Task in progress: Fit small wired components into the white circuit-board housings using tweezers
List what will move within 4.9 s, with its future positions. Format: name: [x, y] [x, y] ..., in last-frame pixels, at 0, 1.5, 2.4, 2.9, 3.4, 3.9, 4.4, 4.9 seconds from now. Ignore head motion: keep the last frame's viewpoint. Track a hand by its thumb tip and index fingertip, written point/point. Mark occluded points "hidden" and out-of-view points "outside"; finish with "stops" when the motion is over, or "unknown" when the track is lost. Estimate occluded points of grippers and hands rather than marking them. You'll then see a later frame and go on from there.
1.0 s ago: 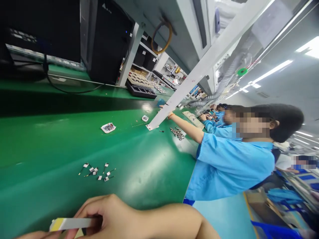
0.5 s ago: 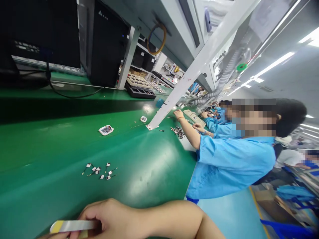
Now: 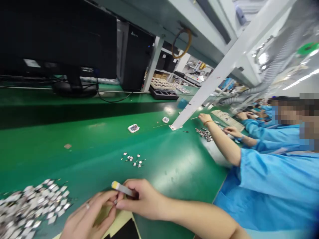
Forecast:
metal tweezers with yellow end: [128, 192] [135, 183] [121, 237] [118, 237] [118, 233] [117, 229] [117, 225] [128, 184]
small white wired component: hidden hidden hidden hidden hidden [108, 192] [110, 193] [113, 199]
left hand: [112, 207]/[115, 196] [116, 208]/[114, 192] [61, 194]/[59, 203] [81, 194]/[84, 199] unknown
right hand: [114, 208]/[120, 204] [118, 203]/[135, 198] outside/[108, 232] outside/[116, 231] unknown

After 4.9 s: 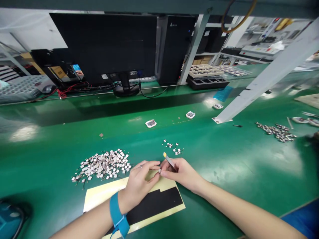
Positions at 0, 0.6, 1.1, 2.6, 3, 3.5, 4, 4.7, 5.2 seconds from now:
metal tweezers with yellow end: [171, 163] [175, 163] [176, 162] [171, 170] [176, 164] [176, 164] [172, 163] [172, 167] [176, 161]
small white wired component: hidden hidden hidden [156, 163] [160, 168] [161, 169] [161, 171] [158, 170] [160, 173]
left hand: [159, 171]/[160, 165] [161, 175]/[161, 166] [132, 155]/[131, 157] [160, 166]/[161, 162] [159, 170]/[164, 166] [160, 172]/[165, 167] [159, 172]/[166, 169] [158, 173]/[163, 163] [159, 176]/[163, 167]
right hand: [160, 172]/[163, 175] [162, 171]/[170, 171] [169, 166]/[171, 168] [163, 176]/[164, 179] [162, 171]/[164, 173] [162, 171]/[164, 173] [162, 172]/[166, 174] [160, 173]/[162, 175] [162, 173]/[174, 174]

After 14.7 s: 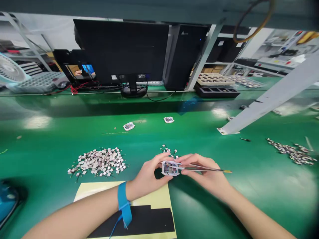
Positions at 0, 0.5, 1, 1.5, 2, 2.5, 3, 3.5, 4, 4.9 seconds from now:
metal tweezers with yellow end: [203, 169] [208, 195] [201, 187] [210, 196] [208, 181] [207, 179] [205, 178] [209, 185] [211, 184] [217, 194]
white circuit-board housing: [170, 168] [170, 169] [170, 169] [170, 168] [170, 169] [170, 168] [169, 171] [169, 171] [169, 173] [170, 176]
left hand: [172, 176]/[171, 153] [172, 177]/[173, 157] [171, 179]/[172, 160] [171, 176]/[166, 177] [172, 179]/[163, 180] [171, 180]/[168, 181] [172, 183]/[167, 175] [172, 182]/[168, 174] [173, 186]/[171, 172] [176, 191]/[171, 178]
right hand: [182, 171]/[184, 167] [185, 184]/[179, 181] [179, 182]/[177, 177] [184, 186]/[183, 183] [184, 177]/[187, 176] [182, 180]/[186, 178] [184, 182]/[188, 179] [185, 184]/[186, 186] [185, 187]/[188, 188] [189, 192]/[191, 198]

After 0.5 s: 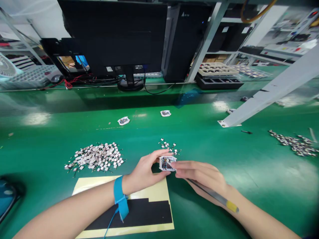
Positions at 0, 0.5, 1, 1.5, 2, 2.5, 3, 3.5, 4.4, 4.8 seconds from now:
metal tweezers with yellow end: [205, 189] [199, 181] [208, 190] [206, 175] [205, 174] [203, 172] [207, 180] [209, 179] [215, 188] [213, 189]
white circuit-board housing: [167, 163] [168, 164] [168, 162] [168, 163] [167, 163] [166, 165] [166, 165] [166, 168] [167, 171] [167, 168]
left hand: [169, 171]/[171, 151] [169, 173]/[170, 154] [169, 170]/[163, 172] [169, 173]/[160, 175] [168, 175]/[165, 176] [169, 177]/[164, 170] [169, 177]/[165, 169] [170, 181]/[168, 167] [173, 185]/[167, 173] [172, 181]/[168, 172]
right hand: [183, 178]/[176, 176] [177, 177]/[174, 172] [181, 181]/[180, 178] [181, 172]/[184, 171] [179, 174]/[183, 173] [181, 176]/[185, 174] [183, 179]/[183, 181] [182, 182]/[185, 183] [186, 187]/[187, 194] [185, 185]/[185, 190]

